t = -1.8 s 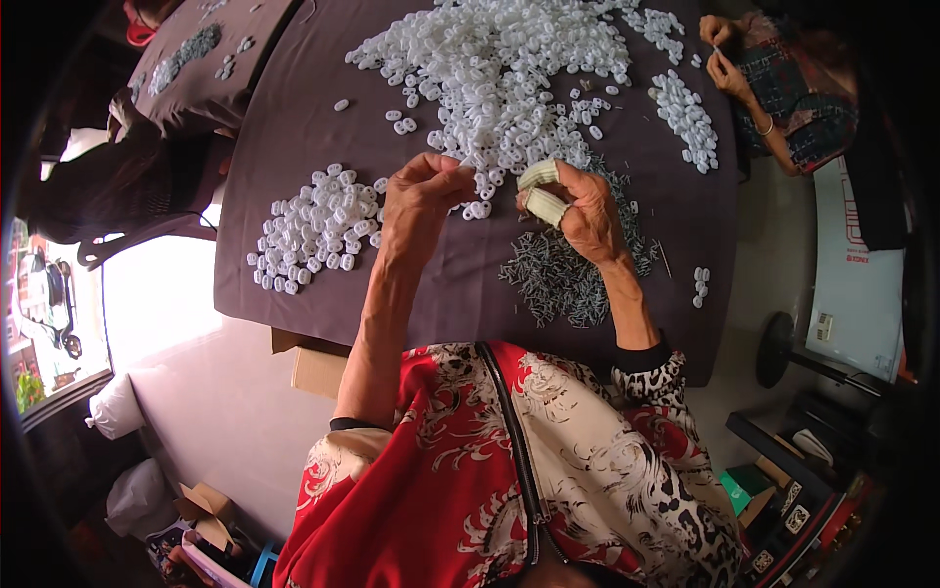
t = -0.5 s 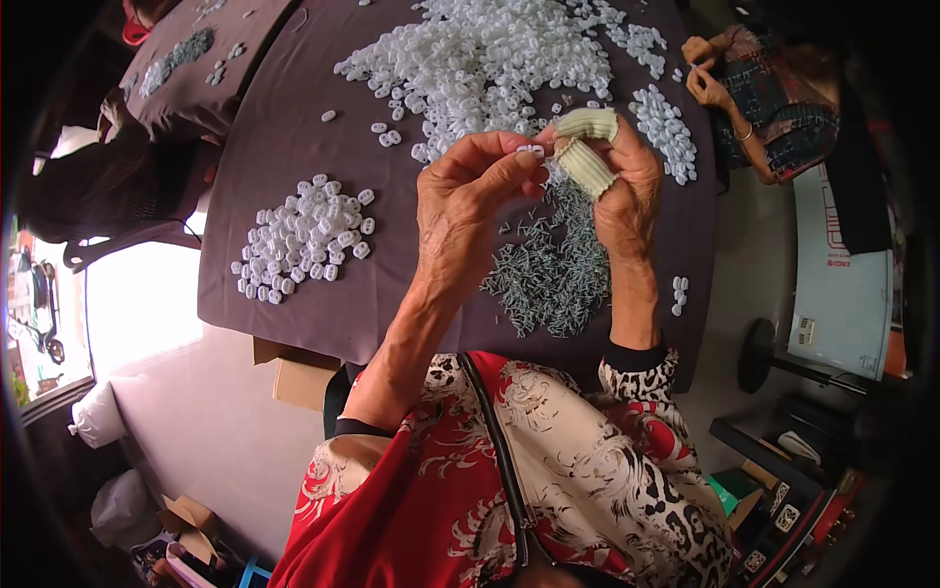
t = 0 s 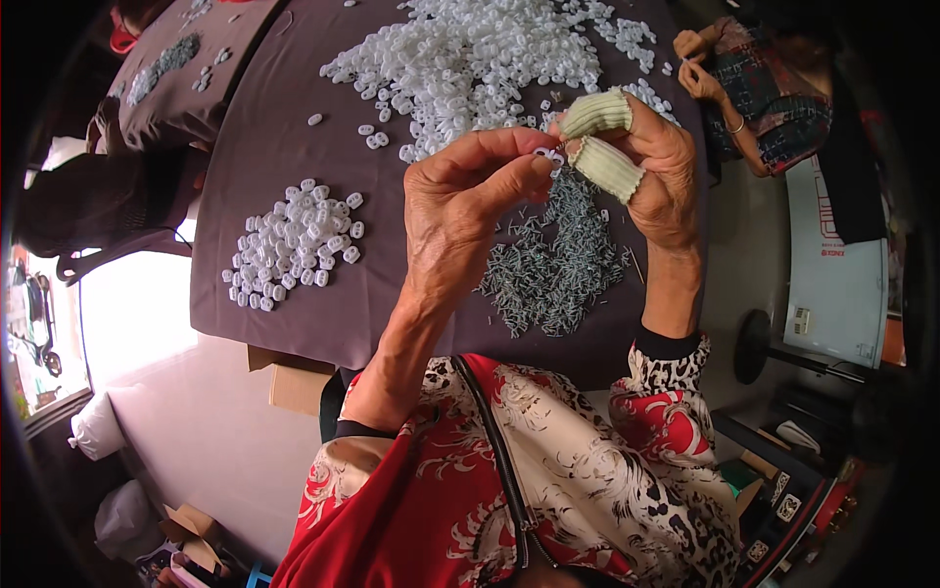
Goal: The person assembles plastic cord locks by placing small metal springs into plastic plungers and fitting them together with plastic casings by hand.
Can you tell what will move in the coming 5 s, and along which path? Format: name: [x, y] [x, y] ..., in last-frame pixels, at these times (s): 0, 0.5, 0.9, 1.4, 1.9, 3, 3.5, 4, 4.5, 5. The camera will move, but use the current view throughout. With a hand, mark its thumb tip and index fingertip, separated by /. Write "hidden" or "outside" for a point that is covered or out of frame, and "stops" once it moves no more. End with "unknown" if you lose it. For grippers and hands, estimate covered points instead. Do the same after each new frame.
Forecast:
white plastic plunger: [546, 154] [541, 158] [542, 161] [540, 162] [521, 148] [440, 100] [499, 147] [508, 138] [545, 121] [551, 130]
white oval plastic casing: hidden hidden hidden hidden hidden hidden [529, 151] [539, 131] [582, 99] [577, 103]
small metal spring: hidden hidden hidden hidden [528, 137] [440, 89] [501, 138] [513, 127] [556, 112] [564, 122]
left hand: [543, 165]/[543, 144] [539, 167]/[533, 144] [535, 166]/[535, 150] [536, 169]/[532, 153] [515, 153]/[513, 141] [431, 105]/[436, 92] [489, 146]/[494, 138] [503, 140]/[510, 133] [547, 126]/[549, 109] [553, 136]/[556, 116]
right hand: [605, 151]/[569, 123] [602, 158]/[561, 132] [580, 161]/[558, 139] [583, 163]/[554, 140] [562, 138]/[536, 121] [465, 220]/[466, 215] [546, 161]/[533, 136] [561, 148]/[541, 109] [606, 116]/[589, 76] [607, 116]/[588, 81]

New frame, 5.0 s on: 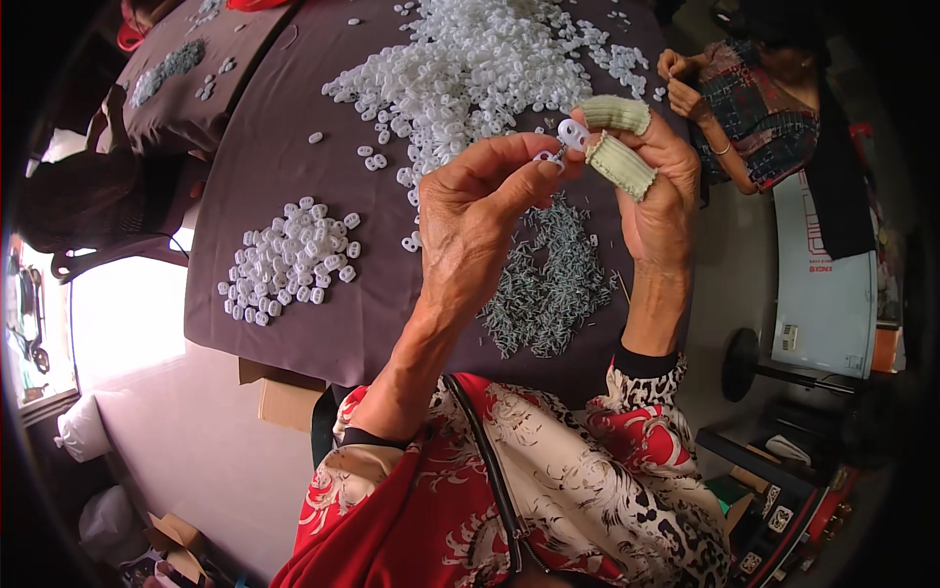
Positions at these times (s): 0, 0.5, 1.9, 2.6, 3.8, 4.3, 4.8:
white oval plastic casing: [573, 134] [565, 135] [544, 149] [540, 156] [534, 164] stops
left hand: [549, 164]/[553, 145] [548, 162]/[549, 146] [546, 166]/[535, 147] [542, 174]/[532, 155] [534, 179]/[533, 166] [522, 164]/[523, 163] [504, 153]/[516, 161]
right hand: [601, 147]/[584, 112] [598, 144]/[578, 108] [577, 158]/[558, 127] [566, 163]/[549, 138] [558, 172]/[542, 146] [548, 183]/[541, 141] [548, 181]/[545, 145]

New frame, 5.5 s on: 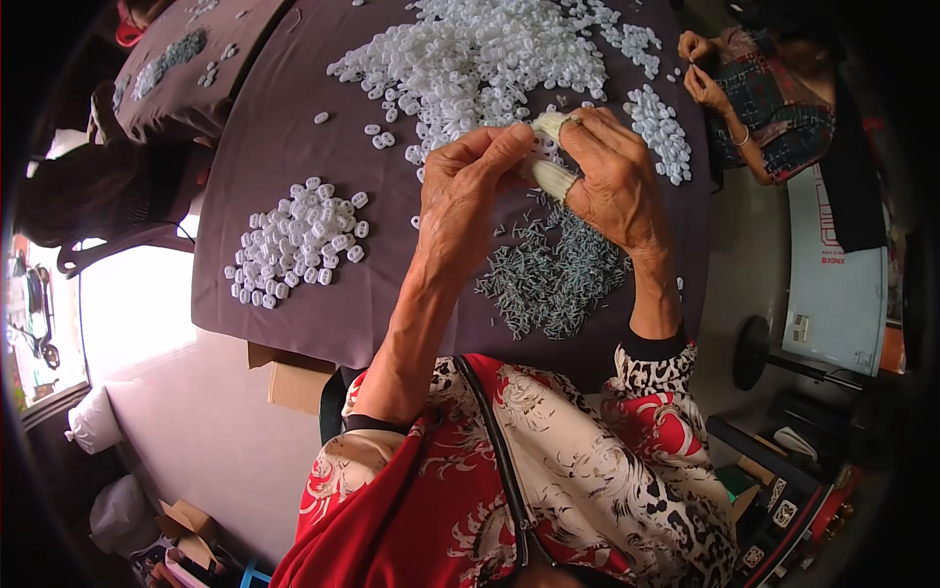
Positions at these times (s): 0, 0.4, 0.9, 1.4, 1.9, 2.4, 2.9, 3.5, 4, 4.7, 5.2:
white oval plastic casing: [543, 143] [545, 152] [546, 153] [549, 153] [551, 153] [543, 148] [542, 142] [339, 183] hidden hidden hidden
left hand: [527, 135]/[536, 142] [528, 138]/[536, 148] [527, 140]/[533, 148] [533, 144]/[538, 152] [534, 145]/[542, 154] [522, 136]/[531, 146] [519, 136]/[536, 150] [338, 185]/[334, 178] [361, 216]/[353, 207] [447, 237]/[442, 230] [433, 199]/[425, 190]
right hand: [552, 161]/[552, 130] [550, 162]/[560, 138] [557, 163]/[569, 146] [555, 168]/[573, 152] [575, 163]/[570, 152] [553, 167]/[559, 127] [557, 159]/[555, 121] [540, 184]/[534, 172] [513, 215]/[516, 211] [516, 223]/[513, 223] [510, 218]/[512, 208]

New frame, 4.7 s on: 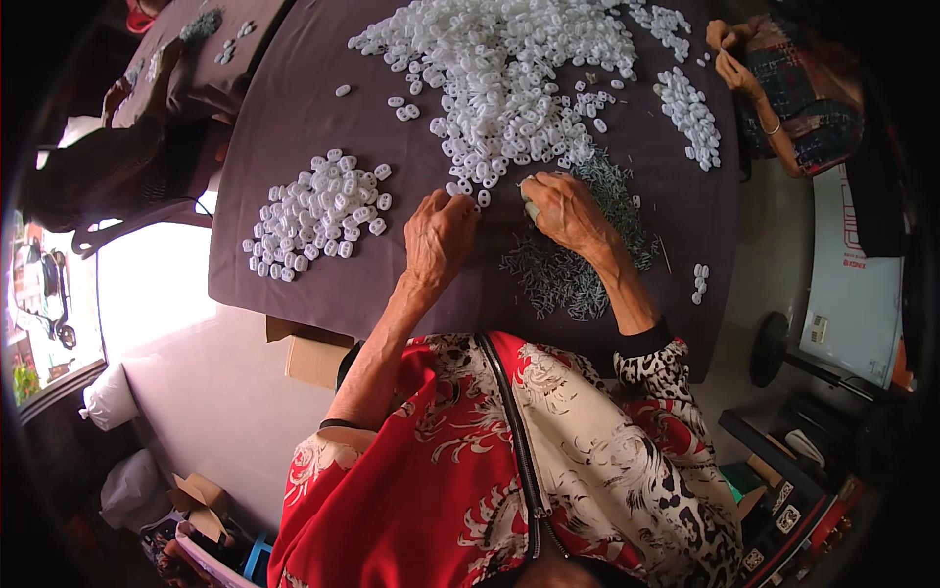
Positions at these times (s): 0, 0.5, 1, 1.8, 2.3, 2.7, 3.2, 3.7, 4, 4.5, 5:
white plastic plunger: hidden hidden [524, 147] [615, 130] [612, 128] [610, 128] [606, 133] [591, 127] [592, 129] [588, 130] [578, 120]
left hand: [472, 212]/[467, 205] [457, 173]/[449, 164] [519, 151]/[518, 139] [614, 138]/[610, 120] [607, 137]/[602, 115] [605, 137]/[602, 114] [605, 142]/[596, 114] [592, 133]/[582, 110] [594, 137]/[583, 115] [585, 138]/[577, 113] [572, 124]/[566, 107]
right hand: [542, 200]/[540, 201] [537, 196]/[538, 185] [571, 139]/[559, 126] [654, 115]/[646, 98] [643, 127]/[633, 104] [640, 132]/[630, 107] [627, 135]/[618, 113] [634, 120]/[617, 101] [625, 124]/[609, 105] [624, 133]/[602, 109] [616, 116]/[599, 100]

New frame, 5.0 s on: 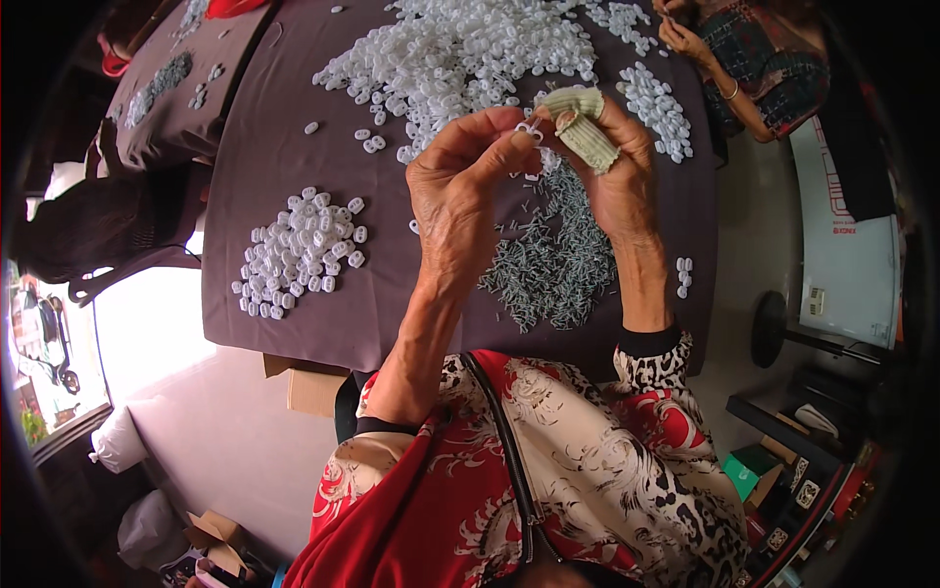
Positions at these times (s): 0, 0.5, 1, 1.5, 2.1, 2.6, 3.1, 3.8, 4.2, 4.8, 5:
white plastic plunger: [529, 131] [496, 123] [424, 113] [452, 126] [514, 140] [515, 135] [526, 145] [507, 137] [533, 147] stops
white oval plastic casing: hidden hidden hidden [506, 158] [546, 131] [544, 133] [543, 150] [533, 141] [545, 117] stops
small metal spring: [533, 119] [500, 114] [415, 104] [447, 117] [513, 133] [510, 126] [523, 136] [511, 129] [539, 139] stops
left hand: [522, 137]/[516, 120] [496, 128]/[495, 114] [410, 116]/[415, 107] [445, 125]/[449, 121] [509, 141]/[513, 141] [509, 137]/[513, 134] [521, 146]/[526, 142] [510, 138]/[516, 135] [540, 151]/[543, 146] stops
right hand: [567, 121]/[548, 108] [539, 127]/[516, 114] [472, 220]/[463, 214] [513, 162]/[501, 153] [571, 125]/[554, 106] [563, 148]/[543, 108] [580, 160]/[545, 121] [561, 141]/[538, 119] [571, 120]/[554, 99] stops

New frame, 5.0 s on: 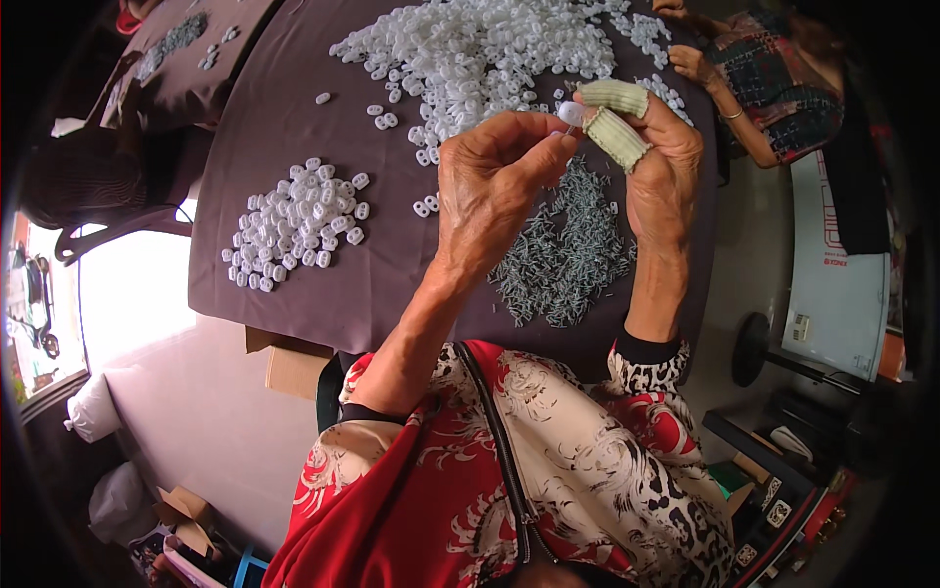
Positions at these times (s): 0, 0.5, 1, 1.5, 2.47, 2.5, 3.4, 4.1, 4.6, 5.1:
left hand: [569, 139]/[569, 134] [568, 133]/[568, 133] [563, 136]/[561, 139] [567, 139]/[559, 134] [561, 139]/[553, 120] [561, 139]/[553, 121] [555, 138]/[549, 131] [558, 135]/[552, 130] [553, 135]/[550, 129] [546, 128]/[548, 124]
right hand: [602, 116]/[584, 92] [599, 121]/[583, 93] [596, 122]/[580, 95] [598, 127]/[576, 98] [593, 128]/[577, 103] [593, 128]/[577, 103] [590, 127]/[574, 102] [589, 133]/[574, 105] stops

